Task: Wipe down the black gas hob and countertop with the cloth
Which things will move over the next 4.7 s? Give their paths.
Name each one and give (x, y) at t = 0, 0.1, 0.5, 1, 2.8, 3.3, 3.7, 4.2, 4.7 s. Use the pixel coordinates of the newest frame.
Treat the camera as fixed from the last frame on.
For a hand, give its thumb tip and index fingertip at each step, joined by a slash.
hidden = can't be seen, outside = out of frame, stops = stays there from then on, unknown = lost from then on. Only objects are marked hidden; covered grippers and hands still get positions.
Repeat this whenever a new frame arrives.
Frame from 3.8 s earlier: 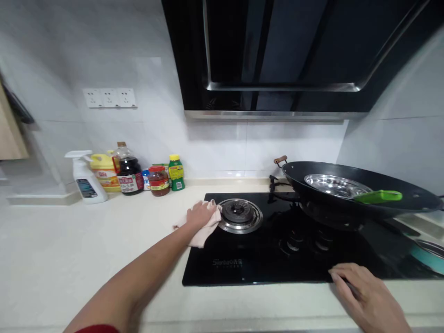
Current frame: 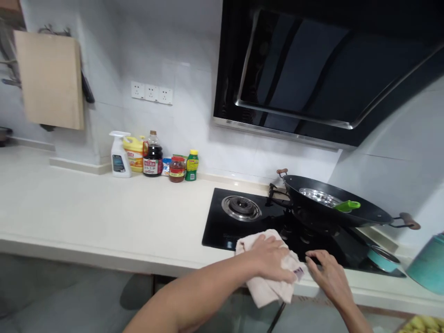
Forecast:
pale pink cloth: (267, 273) (268, 276) (221, 269) (136, 264) hidden hidden (252, 282) (169, 262) (147, 257)
left hand: (300, 283)/(291, 253) (303, 297)/(296, 262) (238, 301)/(245, 259) (150, 279)/(157, 250) unknown

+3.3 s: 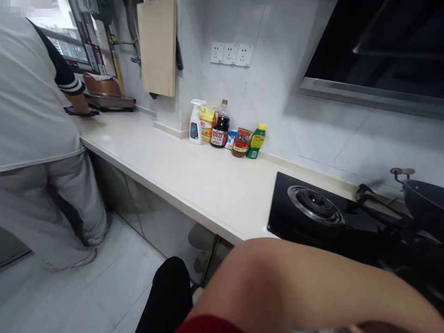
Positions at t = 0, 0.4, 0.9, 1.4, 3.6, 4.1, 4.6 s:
pale pink cloth: hidden (320, 288) (231, 226) (215, 215) outside (336, 260) (344, 229)

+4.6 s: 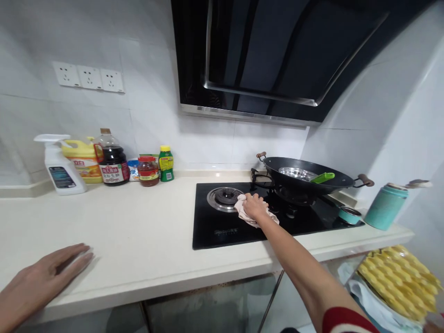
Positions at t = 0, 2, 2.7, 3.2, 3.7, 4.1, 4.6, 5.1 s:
pale pink cloth: (251, 212) (308, 246) (203, 268) (228, 265) (314, 219) (314, 232) (255, 248) (228, 259)
right hand: (247, 201)/(246, 200) (304, 229)/(305, 225) (175, 282)/(188, 259) (219, 248)/(219, 237) (317, 204)/(313, 199) (304, 217)/(303, 215) (242, 234)/(244, 229) (241, 226)/(236, 221)

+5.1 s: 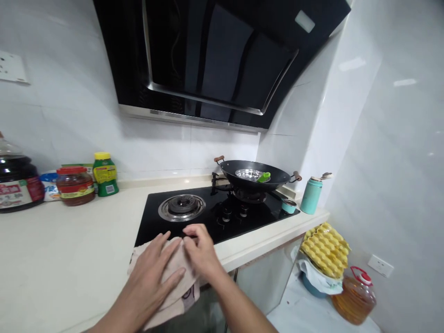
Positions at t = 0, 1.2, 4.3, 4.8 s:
pale pink cloth: (170, 280) (176, 272) (177, 276) (174, 276)
small teal steel-lined cup: (289, 206) (289, 207) hidden (259, 247)
left hand: (178, 269)/(179, 243) (185, 273)/(187, 246) (187, 278)/(186, 249) (185, 275)/(187, 248)
right hand: (187, 239)/(183, 234) (282, 208)/(295, 211) unknown

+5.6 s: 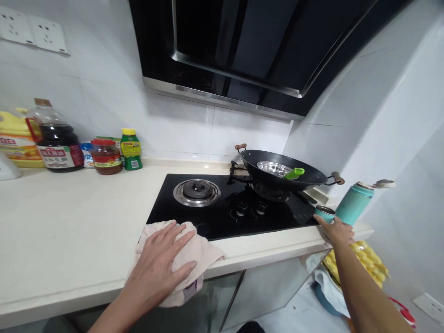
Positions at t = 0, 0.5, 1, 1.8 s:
pale pink cloth: (179, 262) (180, 260) (176, 263) (252, 243)
left hand: (190, 261)/(194, 234) (190, 261)/(194, 233) (180, 254)/(174, 220) (85, 251)/(91, 238)
right hand: (314, 212)/(330, 218) (315, 213)/(337, 220) (221, 243)/(219, 226) (252, 239)/(253, 238)

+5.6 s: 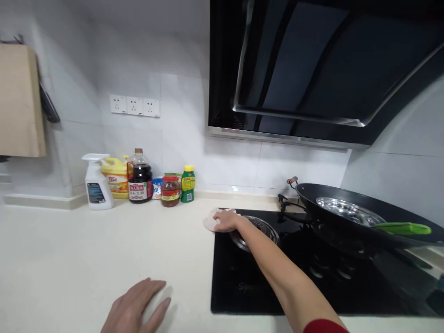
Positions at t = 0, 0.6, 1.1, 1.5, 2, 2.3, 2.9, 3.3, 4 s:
pale pink cloth: (215, 220) (249, 264) (278, 243) (277, 248) (274, 256) (233, 276) (240, 307) (275, 287) (306, 320)
left hand: (163, 301)/(161, 287) (165, 303)/(167, 284) (165, 299)/(165, 285) (165, 298)/(164, 285) (168, 300)/(167, 286) (166, 299)/(167, 285) (165, 300)/(166, 286) (164, 296)/(167, 282) outside/(326, 294)
right hand: (214, 231)/(214, 218) (255, 282)/(251, 268) (281, 240)/(278, 233) unknown

